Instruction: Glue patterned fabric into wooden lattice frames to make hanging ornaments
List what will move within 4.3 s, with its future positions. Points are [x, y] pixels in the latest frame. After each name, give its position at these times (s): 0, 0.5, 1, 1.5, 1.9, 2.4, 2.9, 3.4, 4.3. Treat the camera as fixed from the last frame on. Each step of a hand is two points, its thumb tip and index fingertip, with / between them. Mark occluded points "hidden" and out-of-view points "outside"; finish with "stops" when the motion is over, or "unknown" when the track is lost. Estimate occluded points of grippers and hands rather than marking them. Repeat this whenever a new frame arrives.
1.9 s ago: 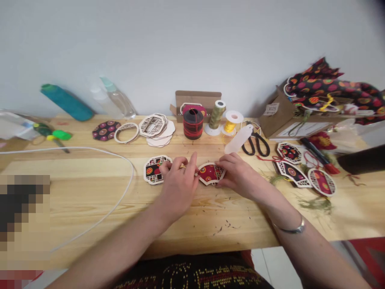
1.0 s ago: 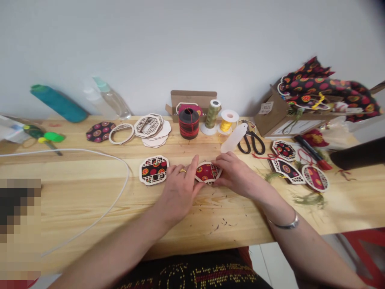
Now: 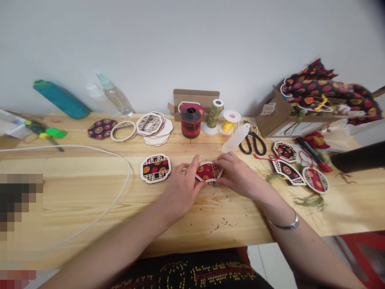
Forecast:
fan-shaped wooden ornament with red fabric: [208, 172] [208, 172] [208, 172] [208, 171] [206, 168] [202, 176] [205, 173] [209, 173] [213, 166]
left hand: [204, 179]/[202, 155] [204, 180]/[201, 155] [203, 181]/[200, 155] [203, 180]/[202, 154] [205, 176]/[199, 153] [202, 167]/[205, 164] [202, 168]/[206, 163] [204, 177]/[211, 168] [201, 169]/[203, 165]
right hand: [213, 180]/[210, 167] [214, 180]/[210, 166] [215, 181]/[211, 168] [215, 177]/[210, 161] [216, 176]/[210, 158] [213, 181]/[207, 164] [216, 179]/[216, 164] [217, 174]/[216, 172] [226, 162]/[228, 163]

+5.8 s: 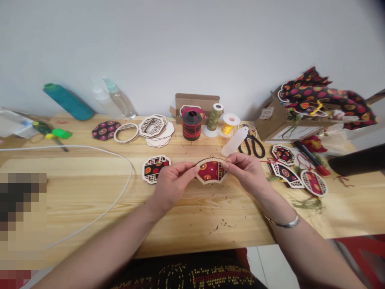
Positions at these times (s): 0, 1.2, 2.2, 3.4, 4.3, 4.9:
fan-shaped wooden ornament with red fabric: [211, 171] [207, 179] [211, 172] [207, 177] [208, 174] [209, 174]
right hand: [222, 164]/[225, 168] [217, 172]/[221, 175] [221, 173]/[220, 173] [217, 172]/[220, 175] [219, 168]/[221, 172] [219, 167]/[221, 172]

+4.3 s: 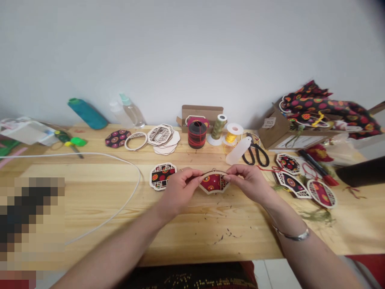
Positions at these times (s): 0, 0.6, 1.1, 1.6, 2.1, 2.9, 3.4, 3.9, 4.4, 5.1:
fan-shaped wooden ornament with red fabric: [214, 181] [214, 182] [214, 182] [215, 183] [214, 182] [212, 185] [210, 187] stops
left hand: [203, 176]/[206, 175] [205, 176]/[207, 175] [210, 180]/[212, 175] [208, 179]/[213, 176] [207, 177]/[210, 173] [199, 181]/[206, 180] [198, 183]/[203, 183] [198, 184]/[202, 183] stops
right hand: [224, 176]/[226, 180] [224, 175]/[226, 180] [224, 175]/[226, 179] [223, 176]/[225, 180] [223, 175]/[225, 180] [220, 178]/[221, 179] [219, 179]/[218, 184] [215, 196]/[212, 178] stops

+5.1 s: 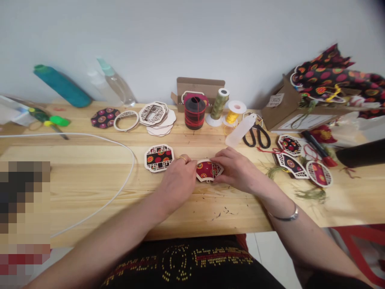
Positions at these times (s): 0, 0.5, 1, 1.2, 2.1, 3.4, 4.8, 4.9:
stack of wooden lattice frames: [153, 114] [153, 114] [153, 114] [153, 114] [153, 114] [152, 112] [115, 119] [115, 119]
left hand: [195, 165]/[197, 166] [203, 179]/[203, 165] [203, 178]/[203, 166] [202, 178]/[203, 166] [205, 179]/[203, 163] [165, 117]/[137, 97] [171, 130]/[161, 119] [169, 129]/[161, 120]
right hand: [212, 180]/[208, 163] [212, 180]/[208, 163] [212, 181]/[206, 163] [213, 181]/[207, 163] [222, 173]/[223, 157] [237, 159]/[234, 168] stops

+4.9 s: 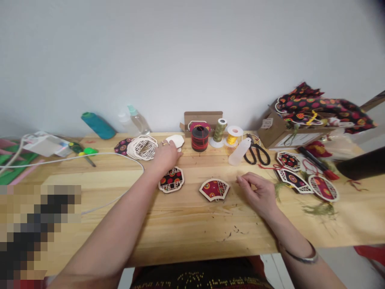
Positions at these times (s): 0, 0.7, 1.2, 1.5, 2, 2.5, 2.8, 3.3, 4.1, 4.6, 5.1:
stack of plain wooden backing plates: [174, 144] [187, 156] [212, 181] [218, 176] [214, 180] [168, 142] [168, 140] [170, 143] stops
left hand: [179, 152]/[172, 145] [181, 156]/[183, 148] [204, 174]/[203, 173] [204, 175]/[206, 169] [213, 192]/[213, 176] [166, 146]/[152, 132] [167, 138]/[157, 132] [213, 192]/[212, 175] [217, 197]/[210, 178] [216, 197]/[211, 179] [215, 200]/[211, 182]
right hand: [239, 178]/[239, 186] [237, 176]/[235, 180] [223, 187]/[221, 179] [234, 180]/[232, 171] [221, 180]/[220, 171] [242, 176]/[239, 171] [240, 179]/[235, 176] [236, 187]/[231, 177] [224, 198]/[229, 187] [224, 197]/[228, 187] [223, 200]/[228, 190]

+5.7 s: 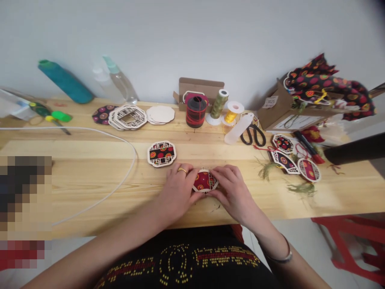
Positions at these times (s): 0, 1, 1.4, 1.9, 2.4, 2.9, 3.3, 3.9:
left hand: [204, 190]/[201, 172] [196, 186]/[198, 173] [196, 188]/[196, 173] [194, 185]/[195, 168] [199, 197]/[196, 166] [198, 193]/[196, 165] stops
right hand: [210, 189]/[207, 171] [208, 190]/[207, 172] [208, 190]/[207, 172] [227, 178]/[225, 164] [212, 196]/[215, 171] [213, 196]/[215, 171] [215, 190]/[210, 173] [214, 190]/[210, 173]

